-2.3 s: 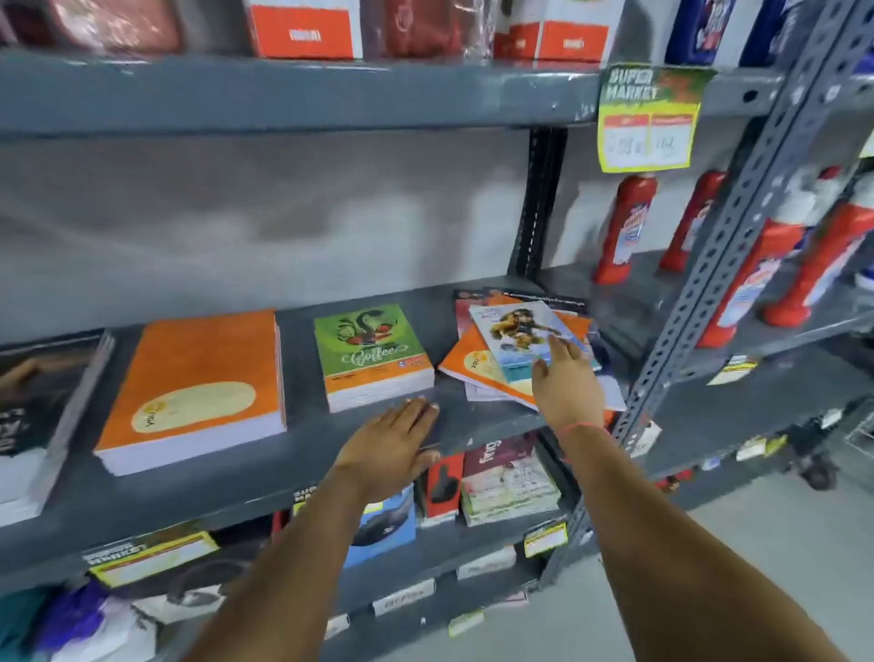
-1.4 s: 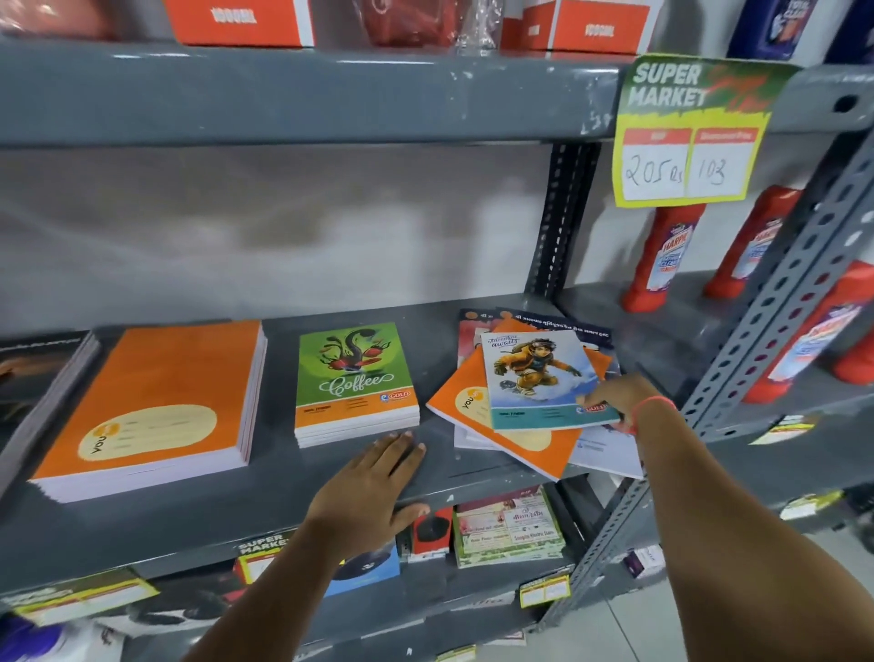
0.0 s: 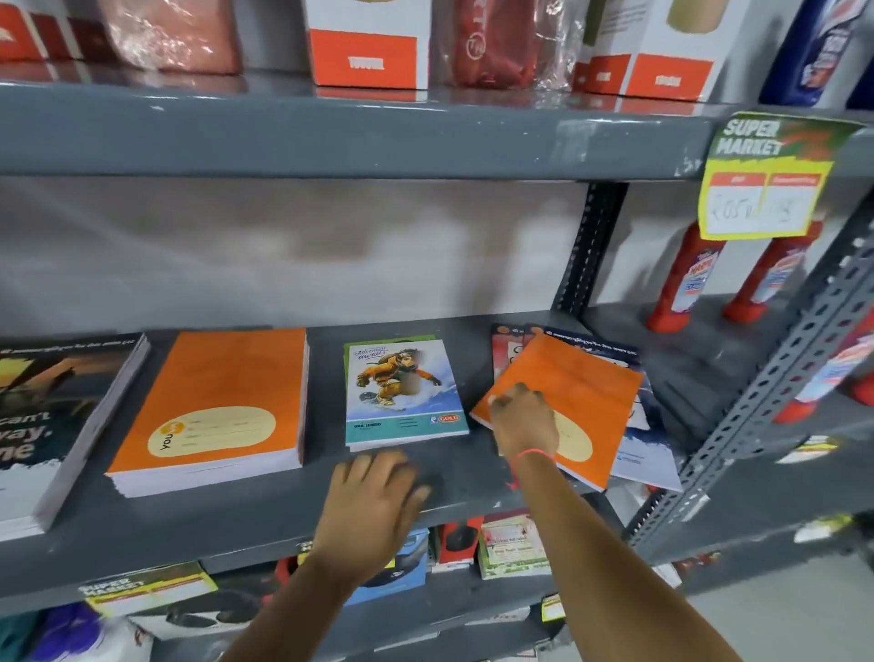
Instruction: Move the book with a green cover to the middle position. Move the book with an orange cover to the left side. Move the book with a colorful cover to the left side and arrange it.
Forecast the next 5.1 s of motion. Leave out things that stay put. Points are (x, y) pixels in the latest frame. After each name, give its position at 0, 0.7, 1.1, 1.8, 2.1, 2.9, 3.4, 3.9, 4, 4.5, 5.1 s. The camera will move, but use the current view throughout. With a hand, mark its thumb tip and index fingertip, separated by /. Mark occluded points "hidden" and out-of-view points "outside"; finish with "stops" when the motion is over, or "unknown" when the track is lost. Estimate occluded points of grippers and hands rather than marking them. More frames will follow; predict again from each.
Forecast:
orange notebook: (567, 403) (571, 400) (524, 352) (210, 395) (212, 402) stops
colorful 'Present is a gift' notebook: (639, 416) (639, 416) (639, 416) (639, 416) (639, 416) (604, 408) (637, 413) (527, 369) (436, 364) outside outside
left hand: (421, 475)/(413, 488) (498, 393)/(495, 395) (463, 357)/(461, 345) (112, 451)/(114, 442) (135, 464)/(117, 467) (507, 427)/(516, 429) (528, 432)/(514, 423) (430, 395)/(438, 389) (351, 391)/(354, 387) outside outside
right hand: (497, 398)/(505, 398) (599, 473)/(614, 472) (567, 418)/(581, 412) (271, 439)/(274, 435) (283, 455)/(287, 461) (635, 440)/(649, 435) (654, 462)/(667, 471) (566, 400)/(580, 391) (497, 389)/(512, 386) (6, 467)/(14, 472) outside/(45, 479)

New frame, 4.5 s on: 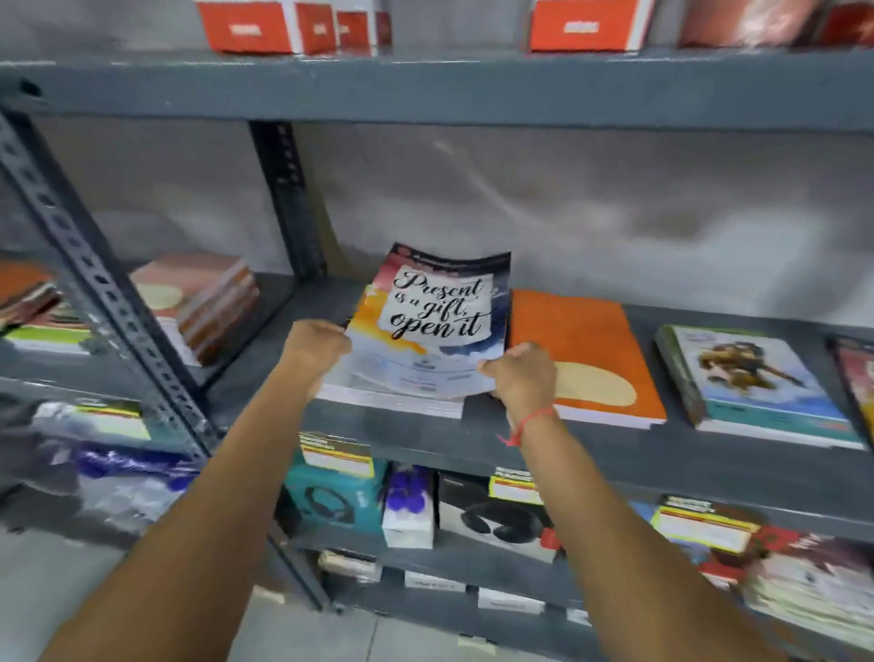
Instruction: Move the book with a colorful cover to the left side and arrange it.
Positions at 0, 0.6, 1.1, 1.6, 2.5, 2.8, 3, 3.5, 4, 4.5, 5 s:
colorful 'Present is a gift' notebook: (432, 321) (393, 336) (407, 336) (536, 341) (536, 341) (536, 341) (536, 341) (536, 341) hidden hidden hidden
colorful 'Present is a gift' notebook: (858, 375) (858, 375) (858, 375) (858, 375) outside outside (870, 373) (519, 310) (416, 340) stops
left hand: (346, 345)/(355, 339) (318, 374)/(319, 378) (392, 332)/(392, 319) outside outside outside outside (449, 358)/(447, 354) (320, 375)/(327, 369) (313, 366)/(314, 350) (318, 391)/(317, 360)
right hand: (477, 363)/(505, 368) (434, 380)/(461, 380) (529, 355)/(536, 350) outside outside outside outside (591, 378)/(613, 375) (442, 389)/(454, 387) (445, 374)/(467, 361) (439, 414)/(459, 371)

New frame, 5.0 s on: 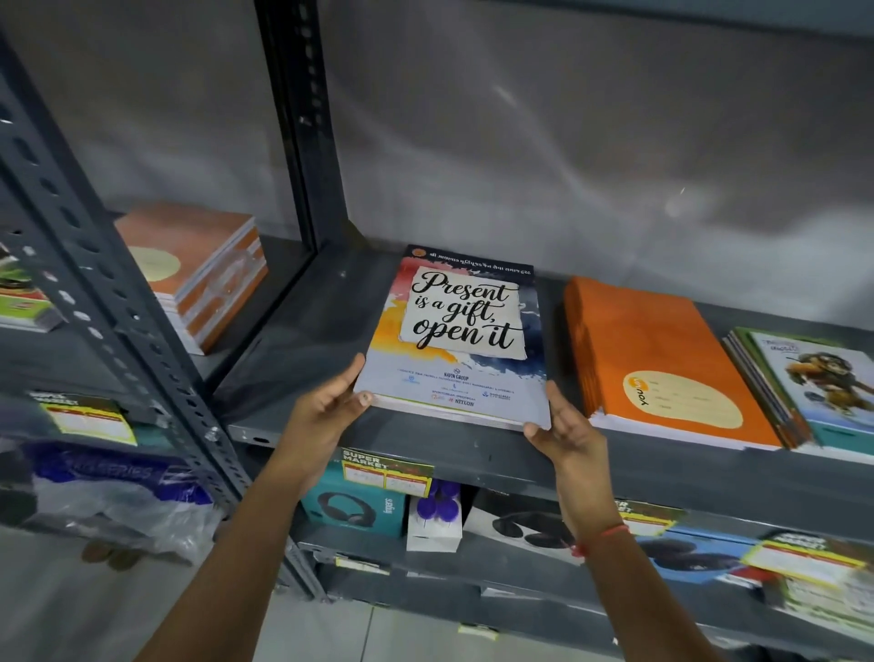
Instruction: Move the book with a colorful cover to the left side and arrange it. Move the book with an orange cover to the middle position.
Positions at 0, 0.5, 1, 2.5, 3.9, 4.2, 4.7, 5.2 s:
left hand: (371, 399)/(364, 357) (368, 398)/(365, 360) (370, 389)/(367, 355) (364, 386)/(359, 360) (638, 411)/(606, 371) (630, 415)/(606, 379) (620, 414)/(597, 380) (619, 409)/(597, 381)
right hand: (521, 430)/(541, 379) (524, 425)/(541, 381) (523, 418)/(542, 380) (534, 413)/(540, 381) (759, 442)/(751, 398) (770, 442)/(766, 400) (772, 439)/(764, 401) (768, 428)/(763, 399)

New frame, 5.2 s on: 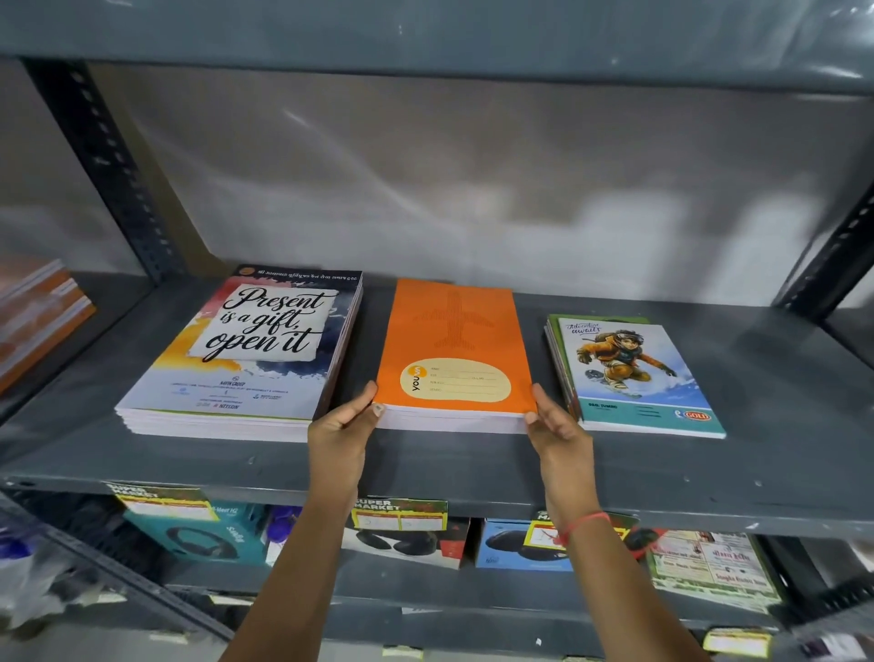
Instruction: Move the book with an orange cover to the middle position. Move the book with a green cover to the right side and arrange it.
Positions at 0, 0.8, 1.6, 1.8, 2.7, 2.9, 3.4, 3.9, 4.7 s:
small book with snowboarding monkey cover: (634, 373) (634, 373) (634, 373) (634, 373) (617, 368) (615, 368) stops
left hand: (383, 409)/(373, 384) (380, 404)/(370, 386) (372, 410)/(362, 390) (449, 407)/(424, 369) (601, 423)/(586, 388) (593, 422)/(579, 393) (589, 418)/(575, 394) (588, 417)/(576, 395) (581, 414)/(572, 395)
right hand: (523, 410)/(531, 382) (524, 409)/(528, 387) (519, 412)/(523, 389) (613, 423)/(615, 391) (711, 434)/(702, 394) (710, 427)/(701, 393) stops

